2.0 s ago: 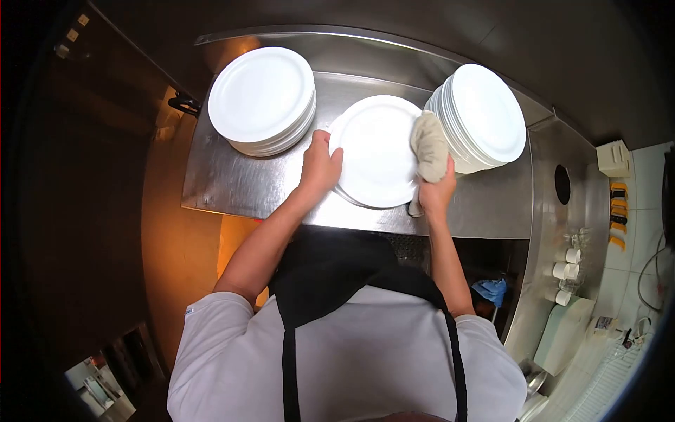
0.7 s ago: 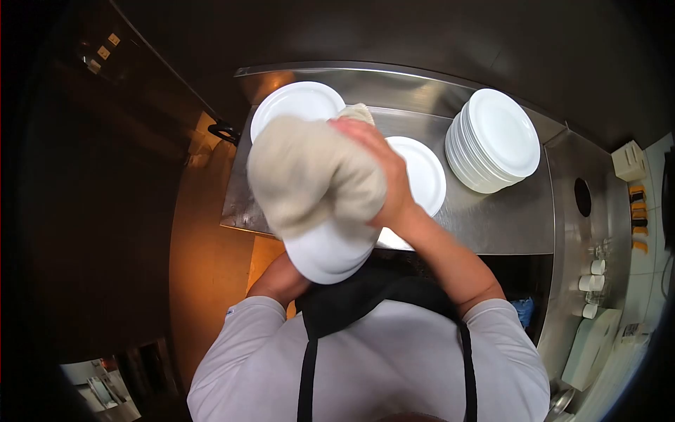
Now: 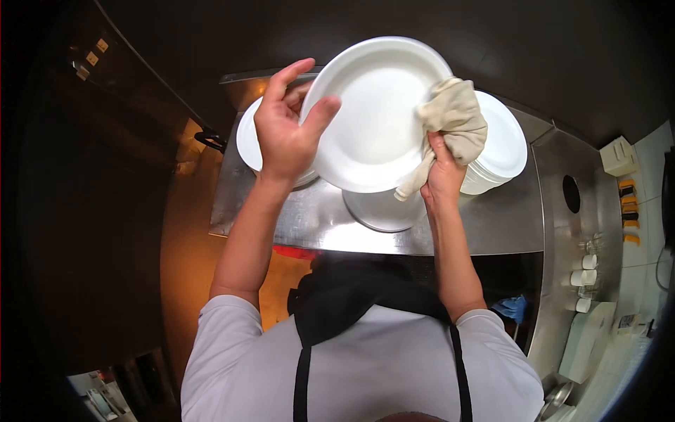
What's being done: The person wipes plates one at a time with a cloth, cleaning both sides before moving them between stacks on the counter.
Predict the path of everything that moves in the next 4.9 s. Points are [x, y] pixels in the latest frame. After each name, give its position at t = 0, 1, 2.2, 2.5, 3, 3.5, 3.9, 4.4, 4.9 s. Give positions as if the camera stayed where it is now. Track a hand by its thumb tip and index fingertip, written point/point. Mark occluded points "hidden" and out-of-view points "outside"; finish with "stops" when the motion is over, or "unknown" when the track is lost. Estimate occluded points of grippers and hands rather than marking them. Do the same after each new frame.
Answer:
beige cloth: [456, 119] [433, 97] [362, 200] [392, 191] [346, 209] [350, 181] [412, 202] [439, 178] [381, 201]
white plate: [378, 115] [302, 168] [282, 127] stops
white plate: [384, 203] [384, 203] [384, 203] [364, 189] [373, 190] [380, 189] [384, 191] [393, 180] [335, 184]
left hand: [331, 90]/[316, 70] [274, 186]/[262, 160] [354, 212]/[334, 181] [351, 221]/[331, 191] [352, 223]/[346, 199] [345, 214]/[342, 194] [350, 188]/[340, 180] [352, 159]/[344, 164] [352, 153]/[365, 164]
right hand: [434, 130]/[438, 121] [423, 122]/[438, 102] [364, 223]/[364, 195] [407, 209]/[404, 176] [352, 230]/[346, 202] [349, 209]/[353, 180] [427, 213]/[435, 189] [436, 199]/[450, 179] [355, 229]/[376, 175]

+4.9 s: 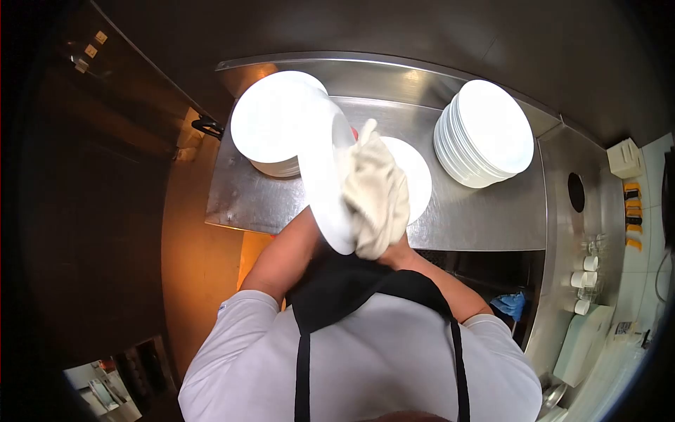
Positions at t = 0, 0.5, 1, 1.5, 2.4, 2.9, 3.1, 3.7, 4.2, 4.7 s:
beige cloth: [374, 195] [296, 241] [419, 161] [449, 120] [454, 125] [446, 143] [442, 149] [351, 191] [368, 148] [367, 216]
white plate: [329, 174] [326, 149] [354, 131] [375, 101] [253, 141] [269, 117] [270, 110] stops
white plate: [406, 181] [406, 181] [406, 181] [406, 181] [406, 181] [406, 181] [406, 181] [406, 181] [349, 175] [358, 165]
left hand: [347, 142]/[362, 154] [328, 149]/[346, 165] [316, 67]/[307, 87] [337, 145]/[331, 116] [236, 160]/[223, 143] [251, 139]/[233, 130] [243, 140]/[215, 133] [346, 200]/[326, 173] [344, 205]/[329, 179] [341, 193]/[341, 185]
right hand: [346, 224]/[370, 167] [312, 225]/[309, 179] [384, 198]/[394, 172] [437, 127]/[442, 114] [446, 129]/[456, 117] [439, 149]/[449, 136] [435, 153]/[445, 141] [354, 216]/[349, 190] [373, 169]/[376, 135] [377, 239]/[368, 214]

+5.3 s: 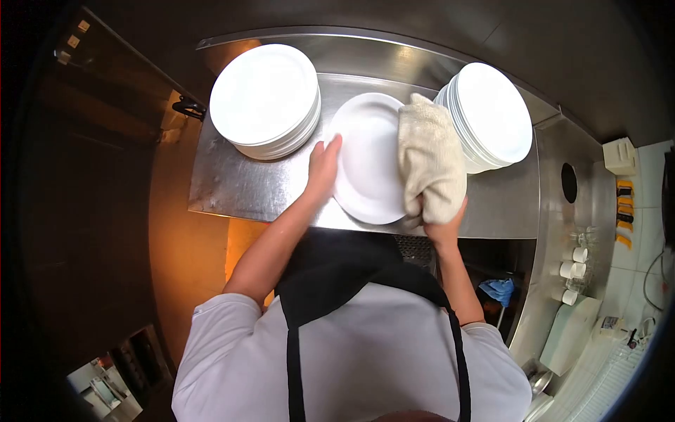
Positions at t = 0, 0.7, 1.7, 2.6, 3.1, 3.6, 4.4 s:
beige cloth: [431, 158] [318, 165] [409, 118] [301, 138] [422, 147] [453, 209] [482, 84]
white plate: [378, 158] [315, 204] [356, 91] [337, 195] [229, 114] [262, 90] [262, 90]
left hand: [336, 137]/[336, 141] [320, 133]/[331, 142] [322, 31]/[299, 26] [303, 194]/[310, 157] [208, 138]/[198, 118] [235, 113]/[210, 102] [499, 165]/[501, 142]
right hand: [409, 196]/[428, 167] [325, 171]/[338, 101] [416, 127]/[429, 110] [335, 143]/[339, 86] [417, 155]/[438, 141] [449, 218]/[474, 207] [499, 103]/[488, 79]

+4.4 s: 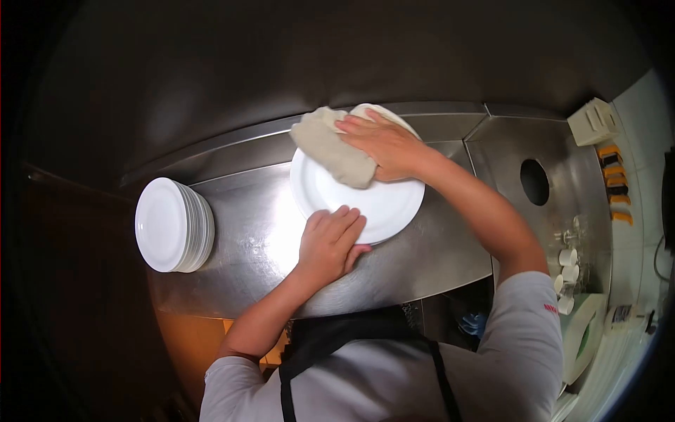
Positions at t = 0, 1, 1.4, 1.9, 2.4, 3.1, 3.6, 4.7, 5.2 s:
beige cloth: [335, 146] [293, 168] [397, 168] [448, 117] [235, 306] [214, 203] [317, 126] [364, 156] [404, 172]
white plate: [359, 186] [359, 186] [350, 175] [352, 151] [226, 218] [245, 268] [221, 132] [157, 251] [163, 216]
left hand: [368, 248]/[362, 220] [360, 244]/[295, 192] [343, 223]/[281, 177] [299, 147]/[281, 140] [223, 215]/[252, 211] [205, 216]/[236, 209] [120, 269]/[100, 208] [156, 282]/[148, 274] [162, 253]/[150, 259]
right hand: [368, 157]/[342, 136] [307, 205]/[299, 158] [409, 201]/[413, 164] [433, 143]/[444, 115] [239, 332]/[211, 297] [231, 269]/[217, 252] [264, 158]/[291, 126] [363, 185]/[373, 157] [407, 194]/[410, 171]

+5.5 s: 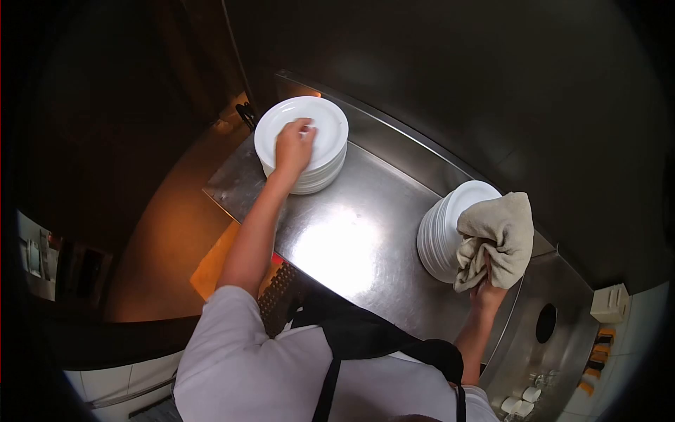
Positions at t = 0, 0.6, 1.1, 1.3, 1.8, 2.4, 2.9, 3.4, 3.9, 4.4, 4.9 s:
beige cloth: [499, 242] [499, 242] [499, 242] [504, 242] [418, 237] [422, 205] [447, 262] [420, 221] [452, 205] [466, 265] [500, 243]
white plate: [466, 219] [466, 219] [466, 219] [466, 219] [466, 219] [466, 219] [466, 219] [466, 219] [466, 219] [466, 230] [486, 227]
left hand: [313, 129]/[309, 122] [340, 117]/[337, 115] [195, 217]/[203, 225] [242, 308]/[229, 299] [377, 255]/[365, 219] [426, 269]/[435, 254] [425, 269]/[430, 255] [431, 272]/[415, 218] [433, 272]/[416, 204] [434, 215]/[425, 186] [460, 192]/[445, 175]

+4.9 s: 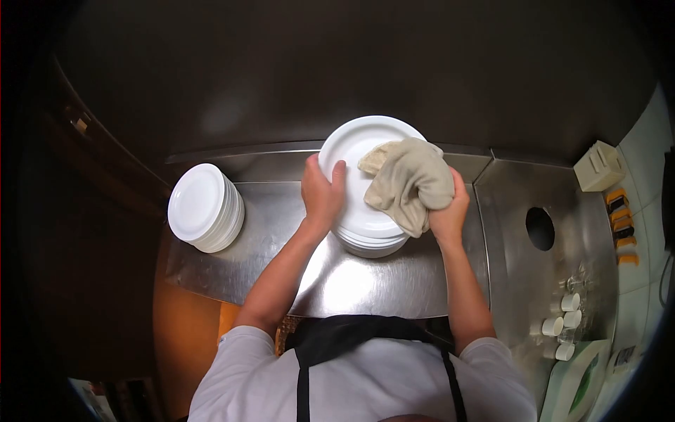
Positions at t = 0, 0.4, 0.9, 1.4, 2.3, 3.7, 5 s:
beige cloth: [409, 183] [305, 230] [258, 211] [285, 243] [275, 172] [361, 223] [379, 224]
white plate: [377, 176] [316, 281] [275, 267] [266, 241] [274, 227] [195, 201] [195, 201]
left hand: [340, 161]/[322, 155] [298, 180]/[324, 189] [272, 206]/[299, 217] [257, 196]/[277, 206] [225, 245]/[222, 215] [214, 231]/[189, 230] [371, 246]/[352, 224]
right hand: [423, 186]/[435, 167] [305, 220]/[302, 184] [260, 246]/[261, 201] [258, 258]/[264, 222] [286, 164]/[287, 135] [379, 235]/[371, 200] [391, 244]/[395, 223]

